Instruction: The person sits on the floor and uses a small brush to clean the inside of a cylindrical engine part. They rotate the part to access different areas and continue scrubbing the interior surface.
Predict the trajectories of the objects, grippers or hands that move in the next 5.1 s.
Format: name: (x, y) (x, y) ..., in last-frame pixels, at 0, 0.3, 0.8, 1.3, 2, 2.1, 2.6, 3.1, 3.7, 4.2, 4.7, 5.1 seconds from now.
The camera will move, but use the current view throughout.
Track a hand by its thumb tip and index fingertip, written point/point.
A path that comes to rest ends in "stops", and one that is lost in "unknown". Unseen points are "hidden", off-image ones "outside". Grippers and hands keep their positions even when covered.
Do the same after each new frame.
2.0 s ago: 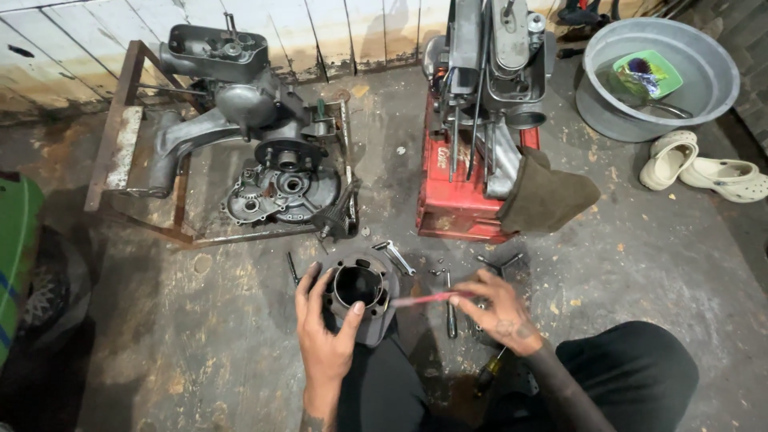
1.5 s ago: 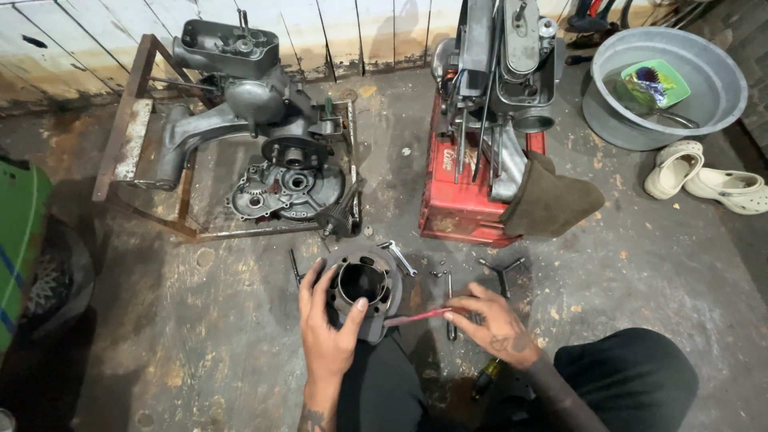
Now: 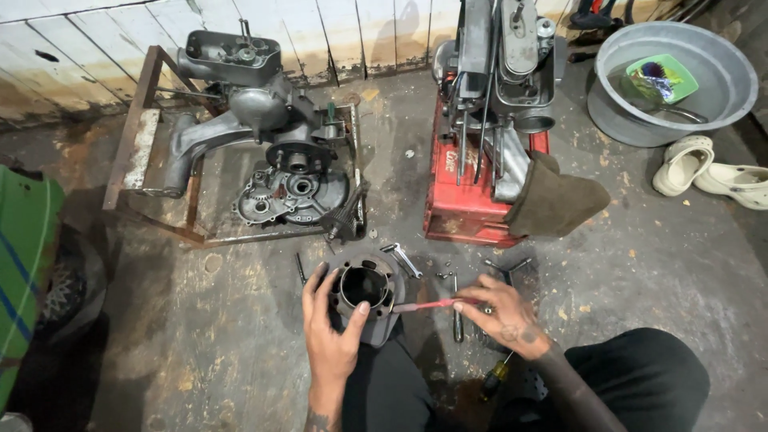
small red brush: (436, 304) (437, 301) (444, 291) (445, 293) (440, 295) (434, 307) (442, 295) (440, 286) (445, 284) (442, 290) (438, 300) (443, 287)

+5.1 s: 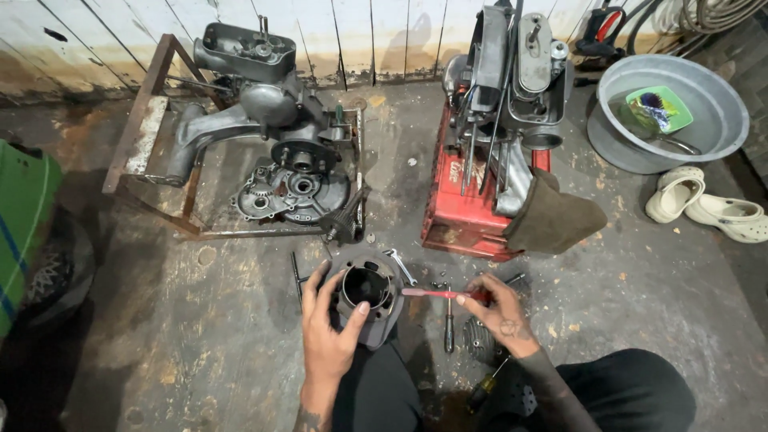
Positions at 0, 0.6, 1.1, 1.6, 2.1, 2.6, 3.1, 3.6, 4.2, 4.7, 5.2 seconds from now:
dark gray engine cylinder: (366, 294) (365, 293) (365, 292) (392, 289) (415, 286) (412, 285) (404, 293) (412, 305) (400, 305) stops
small red brush: (443, 294) (441, 295) (435, 310) (451, 304) (468, 293) (469, 295) (470, 298) (442, 330) (459, 314) (431, 343) (434, 339)
left hand: (367, 307)/(346, 275) (366, 307)/(345, 274) (366, 305)/(345, 272) (384, 294)/(363, 252) (410, 287)/(378, 246) (416, 289)/(370, 250) (397, 292)/(368, 239) (401, 306)/(375, 249) (388, 308)/(372, 249) (386, 325)/(368, 263) (387, 316)/(368, 262)
right hand: (457, 306)/(465, 300) (454, 307)/(463, 301) (450, 311)/(459, 304) (470, 302)/(480, 289) (486, 291)/(491, 276) (485, 295)/(493, 281) (485, 299)/(492, 288) (461, 323)/(473, 310) (474, 313)/(484, 304) (450, 336)/(463, 321) (453, 333)/(466, 316)

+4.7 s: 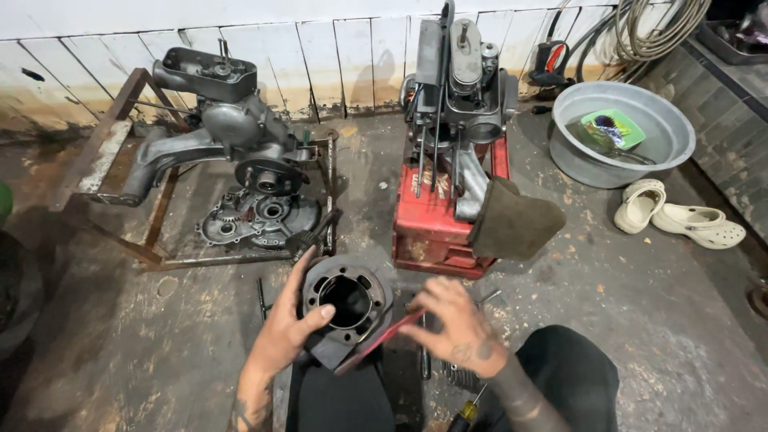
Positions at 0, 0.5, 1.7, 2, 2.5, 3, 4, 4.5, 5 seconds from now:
small red brush: (384, 337) (388, 334) (404, 312) (394, 323) (407, 311) (389, 331) (393, 326) (395, 320) (414, 299)
right hand: (404, 327)/(418, 312) (408, 326)/(422, 308) (416, 310)/(426, 297) (407, 322)/(419, 305) (421, 311)/(433, 297) (408, 327)/(415, 303) (411, 319)/(426, 303) (409, 318)/(425, 300) (428, 298)/(441, 286)

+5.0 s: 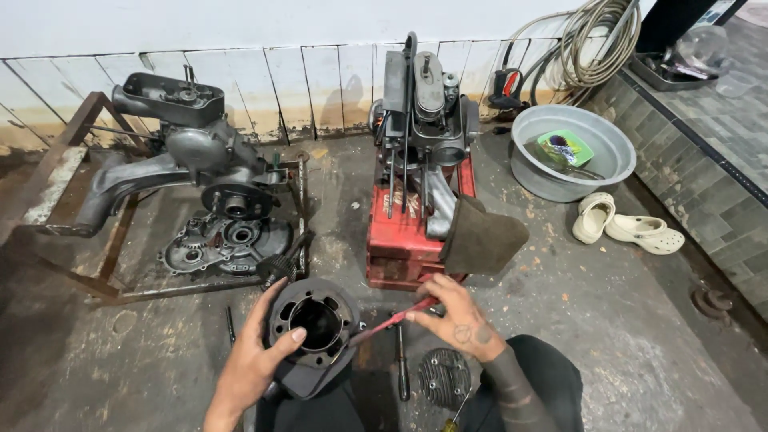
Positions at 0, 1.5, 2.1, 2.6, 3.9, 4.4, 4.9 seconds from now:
small red brush: (394, 320) (371, 353) (387, 331) (377, 342) (377, 341) (366, 351) (388, 328)
right hand: (407, 319)/(419, 307) (388, 342)/(399, 327) (400, 329)/(411, 317) (394, 336)/(405, 322) (394, 334)/(406, 318) (383, 343)/(393, 327) (400, 328)/(411, 312)

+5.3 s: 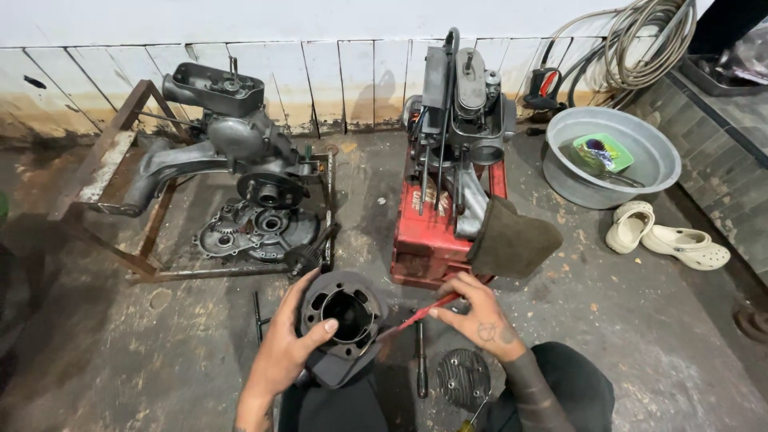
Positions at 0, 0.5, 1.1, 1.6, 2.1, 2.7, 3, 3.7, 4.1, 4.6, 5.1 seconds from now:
small red brush: (416, 316) (397, 337) (420, 314) (406, 329) (419, 313) (410, 326) (405, 331) (401, 335) (411, 325) (401, 334) (413, 322)
right hand: (429, 318)/(438, 301) (415, 331)/(423, 314) (438, 316)/(444, 300) (422, 325)/(432, 312) (433, 315)/(441, 302) (426, 323)/(432, 312) (423, 328)/(428, 315) (420, 331)/(426, 319) (427, 326)/(435, 313) (419, 332)/(426, 317) (426, 324)/(436, 310)

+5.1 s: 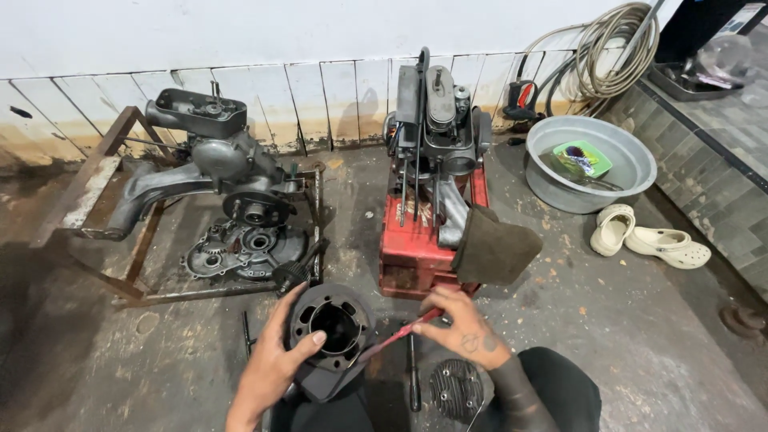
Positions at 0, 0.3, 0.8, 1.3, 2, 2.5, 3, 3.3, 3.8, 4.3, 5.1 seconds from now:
small red brush: (401, 334) (392, 341) (395, 338) (386, 348) (384, 346) (387, 346) (400, 333) (383, 350) (398, 338) (400, 339) (386, 354)
right hand: (413, 334)/(423, 321) (407, 339)/(415, 325) (412, 335)/(421, 321) (403, 341)/(414, 326) (404, 341)/(412, 321) (404, 342)/(410, 324) (409, 333)/(419, 317) (400, 342)/(407, 329) (410, 343)/(416, 324) (413, 336)/(416, 320) (405, 347)/(410, 330)

